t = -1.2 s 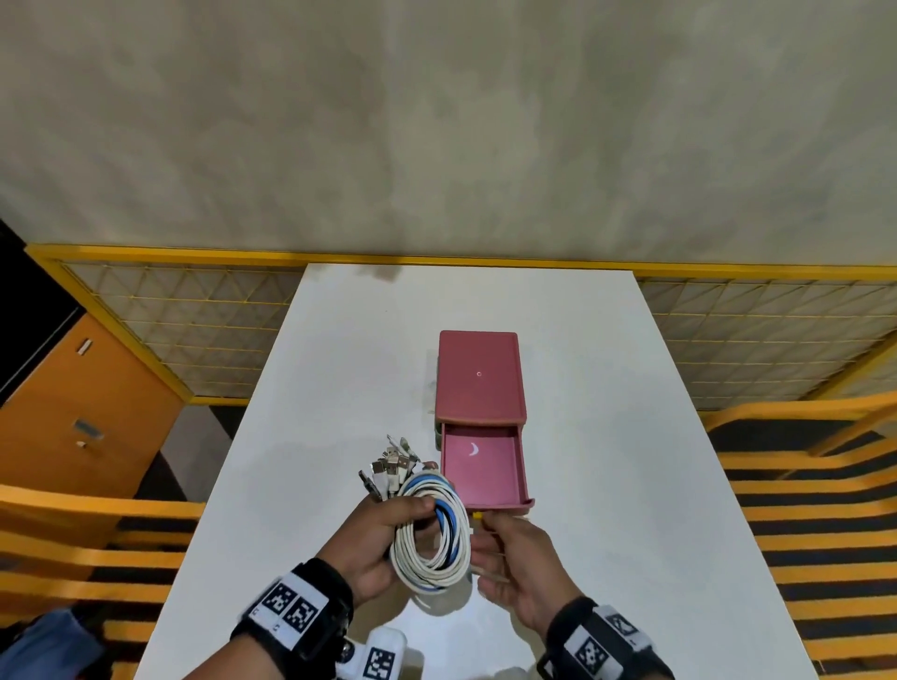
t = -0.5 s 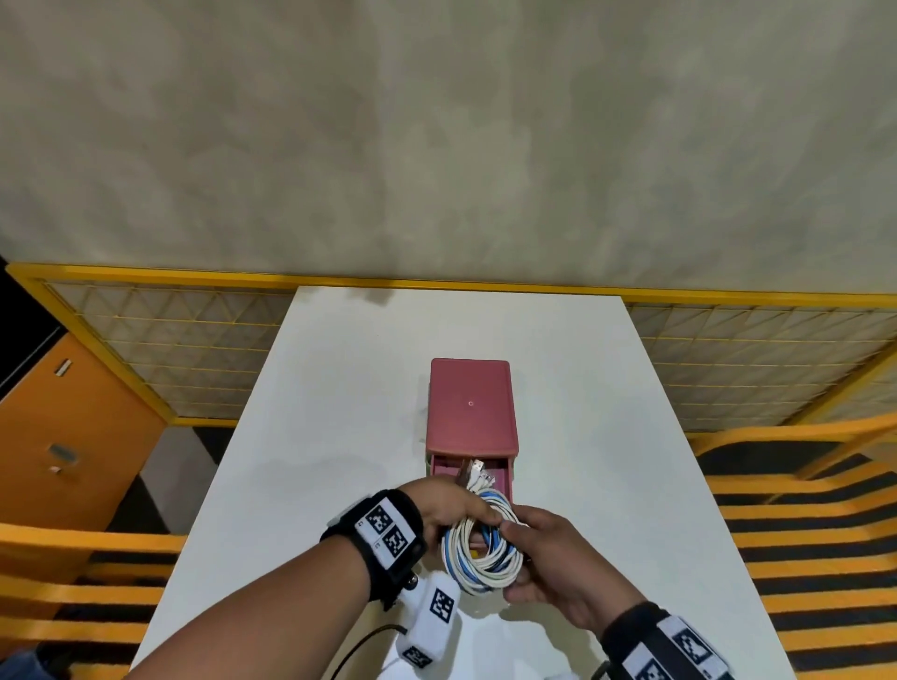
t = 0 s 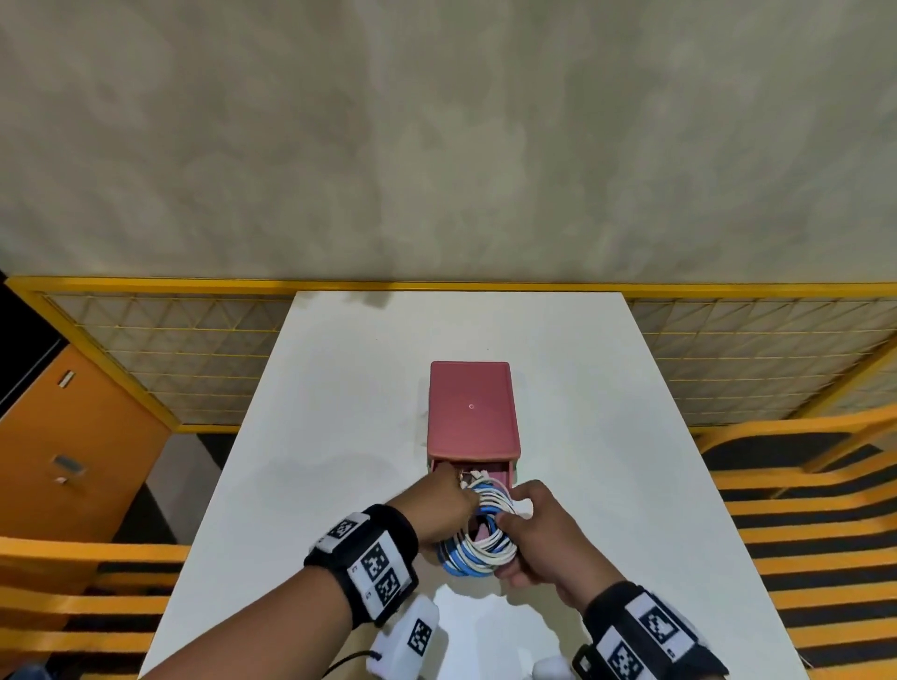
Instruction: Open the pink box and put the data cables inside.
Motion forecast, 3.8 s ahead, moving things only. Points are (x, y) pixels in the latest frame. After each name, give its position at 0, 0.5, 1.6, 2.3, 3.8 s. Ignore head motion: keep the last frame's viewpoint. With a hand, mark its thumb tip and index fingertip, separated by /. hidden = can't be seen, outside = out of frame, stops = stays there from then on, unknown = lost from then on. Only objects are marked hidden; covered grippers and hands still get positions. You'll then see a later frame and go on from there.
coiled bundle of white and blue data cables: (479, 527) (469, 513) (472, 504) (469, 501) hidden
pink box drawer with yellow tab: (479, 498) (479, 498) (479, 498) (479, 498) (469, 457)
left hand: (476, 496)/(464, 487) (444, 475)/(445, 500) (473, 554)/(449, 489) (453, 520)/(449, 472) (446, 468)/(445, 437)
right hand: (503, 513)/(506, 501) (500, 493)/(493, 485) (466, 537)/(495, 479) (478, 523)/(480, 491) (504, 469)/(505, 454)

